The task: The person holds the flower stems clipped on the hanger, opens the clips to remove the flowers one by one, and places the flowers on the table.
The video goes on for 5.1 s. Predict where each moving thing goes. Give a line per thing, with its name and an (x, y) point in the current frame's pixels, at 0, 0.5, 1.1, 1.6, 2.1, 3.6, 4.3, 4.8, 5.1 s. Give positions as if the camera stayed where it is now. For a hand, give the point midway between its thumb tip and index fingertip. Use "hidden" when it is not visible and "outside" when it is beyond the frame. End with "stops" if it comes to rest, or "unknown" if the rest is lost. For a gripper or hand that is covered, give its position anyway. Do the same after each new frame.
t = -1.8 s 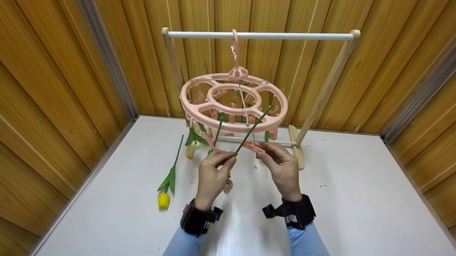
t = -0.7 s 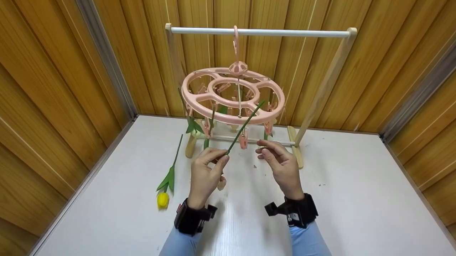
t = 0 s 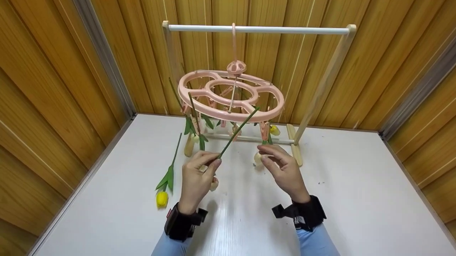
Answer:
white tulip: (221, 154) (214, 157) (208, 154) (194, 151) (178, 148) (173, 169) (181, 173) (185, 175) (184, 175)
left hand: (226, 160) (219, 162) (212, 161) (199, 156) (184, 152) (177, 163) (184, 168) stops
right hand: (264, 155) (266, 159) (266, 161) (262, 163) (256, 166) (247, 171) (247, 172) (243, 174) (240, 177)

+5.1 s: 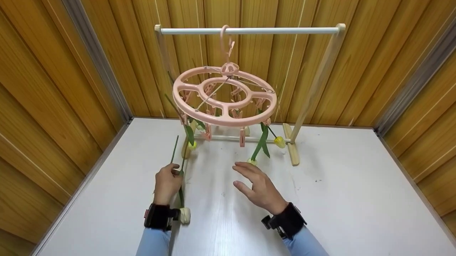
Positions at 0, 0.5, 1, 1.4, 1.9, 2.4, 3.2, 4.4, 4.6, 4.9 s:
left hand: (183, 173) (183, 175) (186, 177) (187, 176) (187, 172) (187, 170) (187, 155) (185, 124) (187, 122) (189, 124)
right hand: (237, 177) (236, 178) (234, 180) (234, 181) (233, 181) (235, 181) (248, 170) (263, 160) stops

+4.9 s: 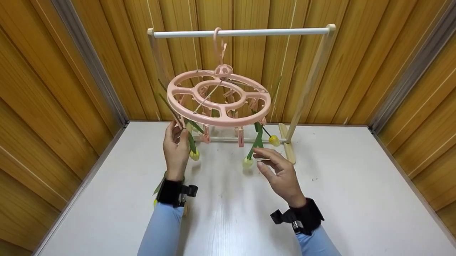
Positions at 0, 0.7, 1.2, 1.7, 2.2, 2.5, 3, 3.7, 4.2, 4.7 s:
pale yellow tulip: (187, 132) (198, 142) (214, 148) (219, 148) (223, 149) (227, 149) (234, 147) stops
left hand: (185, 126) (200, 137) (215, 146) (221, 147) (226, 148) (230, 147) (237, 145) stops
right hand: (260, 159) (259, 160) (259, 160) (259, 160) (257, 161) (255, 156) (250, 142) (242, 131) stops

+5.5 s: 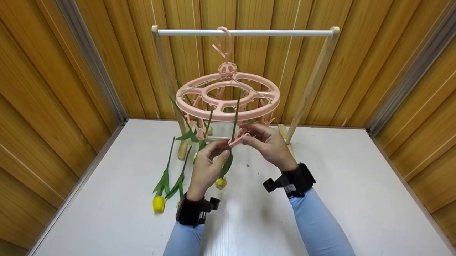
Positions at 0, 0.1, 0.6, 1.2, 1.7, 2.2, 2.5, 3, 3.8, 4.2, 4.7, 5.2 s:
left hand: (234, 147) (233, 149) (236, 158) stops

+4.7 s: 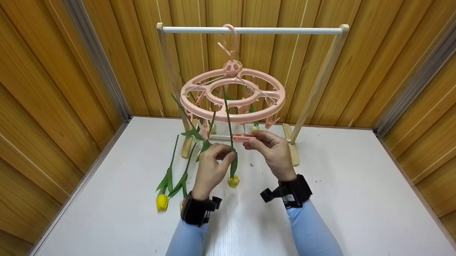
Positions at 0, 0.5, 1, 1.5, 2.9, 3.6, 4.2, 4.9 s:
pale yellow tulip: (232, 146) (231, 147) (231, 148) (230, 150) (213, 156) (202, 153) (193, 153) (188, 156)
left hand: (239, 155) (238, 156) (237, 157) (237, 158) (221, 162) (209, 159) (199, 159) (193, 161)
right hand: (253, 139) (254, 138) (254, 137) (257, 136) (259, 156) (262, 164) (265, 166) (267, 167)

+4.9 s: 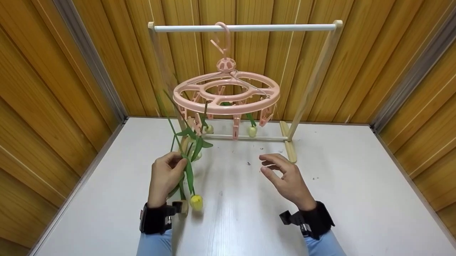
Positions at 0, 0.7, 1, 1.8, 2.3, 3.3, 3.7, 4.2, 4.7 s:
pale yellow tulip: (185, 156) (189, 164) (191, 168) (199, 177) (204, 182) (201, 180) (204, 182) (205, 179) (207, 177)
left hand: (190, 161) (194, 169) (196, 173) (204, 180) (207, 186) (202, 179) (205, 182) stops
right hand: (263, 166) (260, 169) (257, 171) (253, 173) (253, 173) (253, 173) (251, 174) (249, 175) (245, 178)

